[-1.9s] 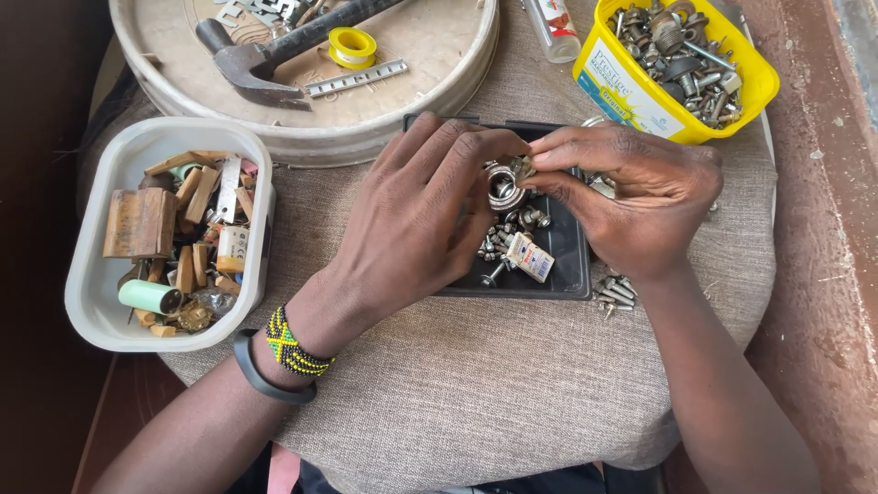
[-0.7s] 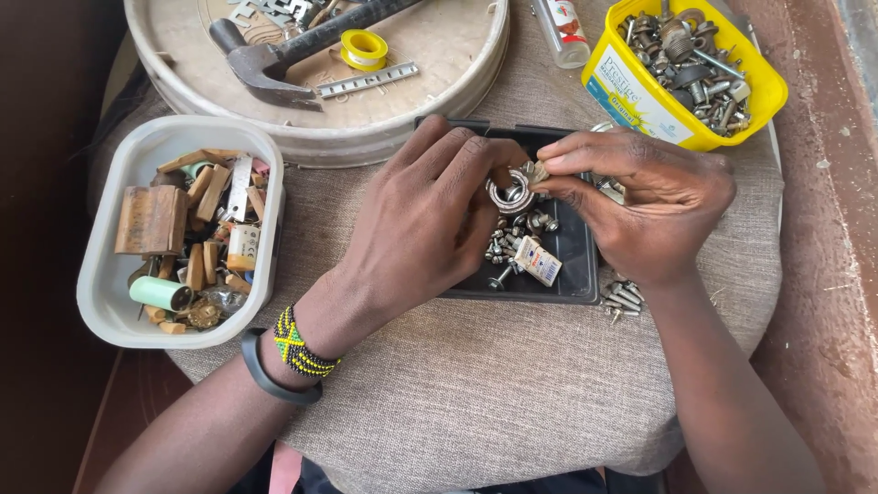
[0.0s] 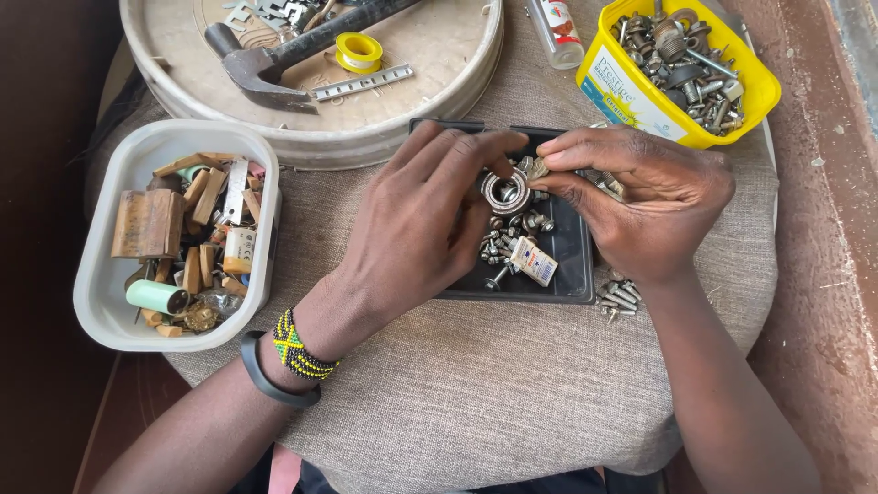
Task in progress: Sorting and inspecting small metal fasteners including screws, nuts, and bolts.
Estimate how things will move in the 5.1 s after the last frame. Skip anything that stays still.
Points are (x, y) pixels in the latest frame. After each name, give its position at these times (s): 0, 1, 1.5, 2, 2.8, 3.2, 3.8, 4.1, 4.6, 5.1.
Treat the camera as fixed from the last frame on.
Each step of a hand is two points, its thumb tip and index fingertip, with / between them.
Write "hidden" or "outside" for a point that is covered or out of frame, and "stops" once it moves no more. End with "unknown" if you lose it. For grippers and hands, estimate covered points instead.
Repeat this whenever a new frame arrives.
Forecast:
small silver screw: (532, 167) (534, 165) (529, 167) (527, 172) (588, 136) (818, 185) (716, 223) (572, 180) (537, 177) (525, 177)
flat brass-coloured washer: (538, 169) (539, 165) (533, 167) (531, 172) (592, 138) (829, 194) (729, 231) (587, 183) (542, 175) (531, 175)
left hand: (470, 190)/(521, 140) (488, 203)/(518, 204) (513, 181)/(526, 150) (505, 179)/(495, 194) (509, 186)/(506, 187) (667, 244)/(648, 242) (722, 189)/(717, 184) (583, 200)/(589, 159) (516, 173)/(554, 143) (527, 188)/(538, 159)
right hand: (527, 170)/(554, 159) (530, 162)/(555, 153) (528, 166)/(552, 155) (524, 170)/(548, 164) (590, 128)/(611, 124) (798, 188)/(854, 187) (707, 235)/(737, 216) (569, 186)/(584, 161) (546, 180)/(552, 161) (543, 175)/(541, 168)

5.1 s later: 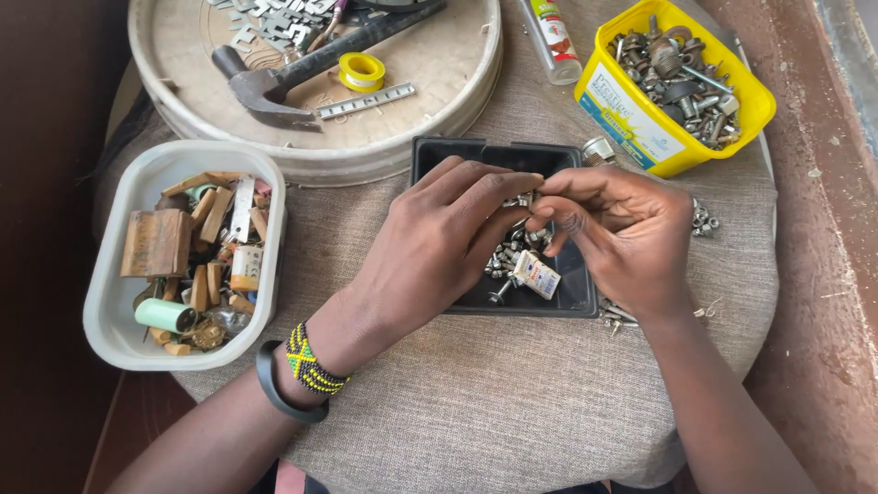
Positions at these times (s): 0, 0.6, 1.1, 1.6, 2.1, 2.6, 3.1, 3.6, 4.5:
small silver screw: (525, 200) (516, 188) (547, 189) (538, 191) (529, 193) (545, 226) (561, 259) (638, 276) hidden
flat brass-coloured washer: (531, 200) (516, 197) (537, 197) (538, 199) (539, 202) (713, 206) (689, 207) stops
left hand: (527, 213)/(538, 184) (519, 206)/(487, 208) (532, 218)/(532, 209) (532, 214)/(520, 191) (521, 207)/(513, 185) (532, 221)/(538, 211) (568, 289)/(559, 242) (521, 209)/(505, 203) (504, 198)/(490, 197)
right hand: (543, 197)/(541, 190) (532, 216)/(534, 166) (556, 205)/(557, 183) (525, 213)/(536, 190) (526, 206)/(553, 171) (711, 198)/(739, 182) (566, 274)/(587, 240) (636, 294)/(636, 256) (537, 245)/(541, 231)

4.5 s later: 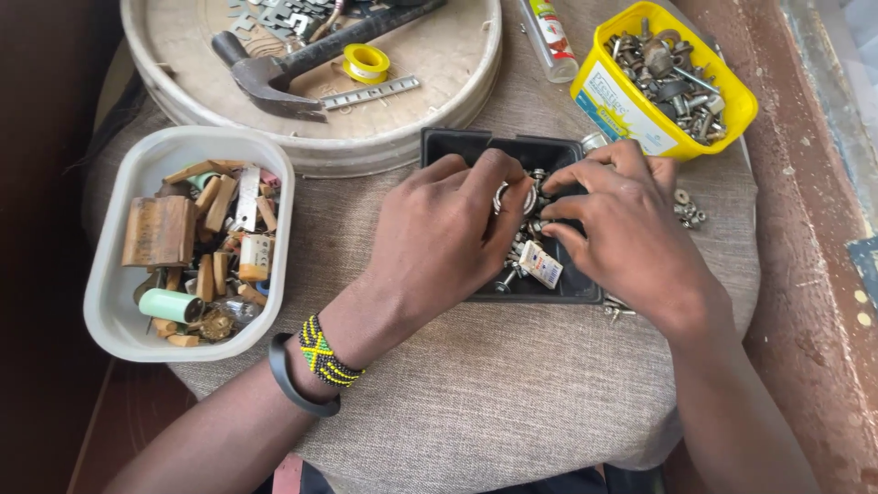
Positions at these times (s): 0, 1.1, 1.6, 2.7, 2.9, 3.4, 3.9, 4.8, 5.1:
bolt with large rusty washer: hidden (554, 184) (551, 207) (541, 210) (542, 202) (555, 208) (550, 203) (542, 200) (535, 200)
steel hex nut: hidden (568, 186) (563, 207) (552, 212) (550, 201) (557, 204) (563, 206) (553, 201) (546, 202)
left hand: (523, 184)/(509, 184) (538, 190)/(540, 179) (550, 213)/(525, 208) (540, 200)/(515, 218) (538, 195)/(516, 212) (558, 214)/(538, 207) (541, 202)/(528, 208) (536, 195)/(516, 213) (533, 196)/(516, 211)
right hand: (543, 235)/(546, 221) (558, 201)/(558, 167) (554, 220)/(560, 191) (539, 216)/(552, 195) (545, 209)/(544, 189) (540, 228)/(562, 202) (547, 215)/(570, 195) (542, 217)/(578, 173) (537, 214)/(549, 190)

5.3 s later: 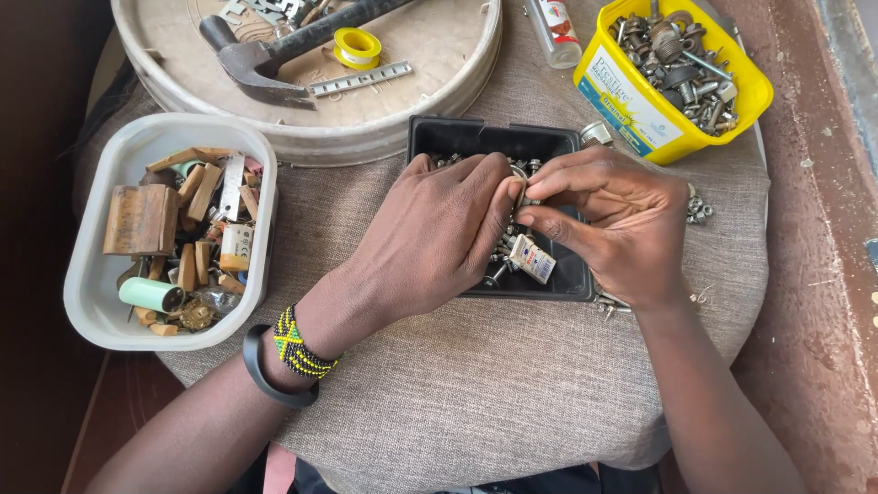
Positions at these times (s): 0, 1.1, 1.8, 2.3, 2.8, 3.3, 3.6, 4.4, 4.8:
right hand: (520, 215)/(535, 189) (533, 194)/(542, 172) (530, 196)/(545, 181) (524, 207)/(545, 174) (534, 190)/(539, 170) (527, 199)/(542, 186) (544, 185)/(540, 171) (530, 200)/(540, 165) (548, 193)/(556, 154)

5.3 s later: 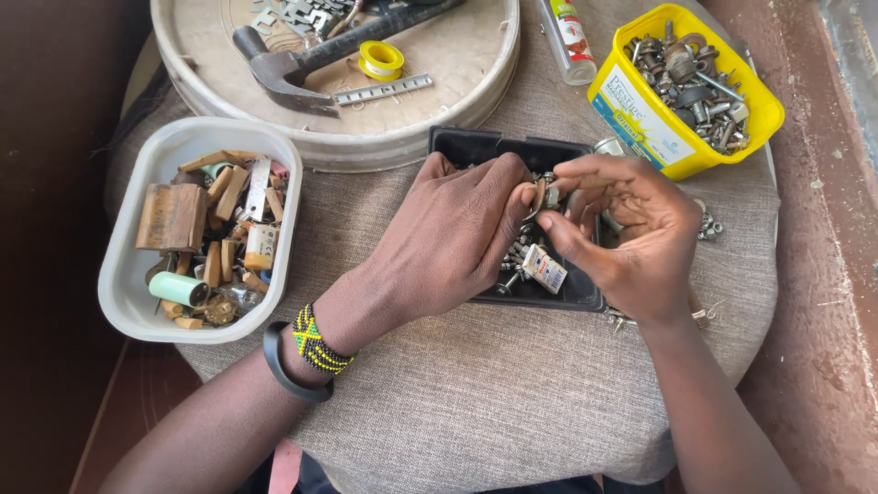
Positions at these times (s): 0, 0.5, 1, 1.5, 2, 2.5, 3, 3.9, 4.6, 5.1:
left hand: (527, 198)/(513, 213) (532, 197)/(522, 209) (526, 192)/(520, 202) (526, 192)/(522, 206) (527, 192)/(519, 206) (528, 183)/(525, 194) (532, 192)/(528, 196) (531, 193)/(530, 197) (533, 199)/(521, 207) (530, 193)/(520, 210)
right hand: (538, 215)/(563, 171) (556, 201)/(556, 184) (546, 207)/(557, 185) (545, 209)/(563, 167) (560, 197)/(557, 169) (539, 210)/(552, 167) (555, 206)/(559, 162) (547, 209)/(559, 197) (547, 213)/(556, 183) (540, 216)/(554, 186)

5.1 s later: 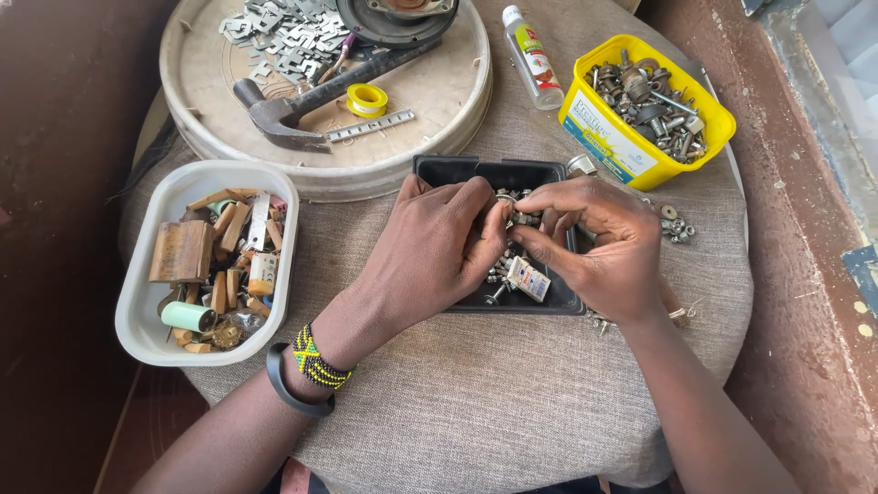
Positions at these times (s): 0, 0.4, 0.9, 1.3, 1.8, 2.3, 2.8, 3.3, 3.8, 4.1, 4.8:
steel hex nut: (521, 218) (518, 221) (517, 217) (516, 216) (516, 209) (517, 210) hidden hidden hidden (650, 244) (664, 211)
left hand: (501, 207)/(496, 223) (498, 204)/(490, 233) (491, 194)/(488, 227) (490, 192)/(490, 226) (495, 195)/(490, 222) (502, 194)/(496, 217) (512, 201)/(490, 218) (477, 175)/(475, 198) (481, 182)/(479, 202) (491, 191)/(472, 214) (494, 199)/(474, 211)
right hand: (515, 227)/(524, 199) (509, 233)/(513, 204) (512, 238)/(516, 199) (513, 230)/(521, 196) (509, 228)/(515, 189) (514, 223)/(514, 197) (520, 210)/(518, 197) (495, 255)/(494, 250) (489, 266)/(503, 264) (651, 234)/(655, 230) (664, 212)/(680, 215)

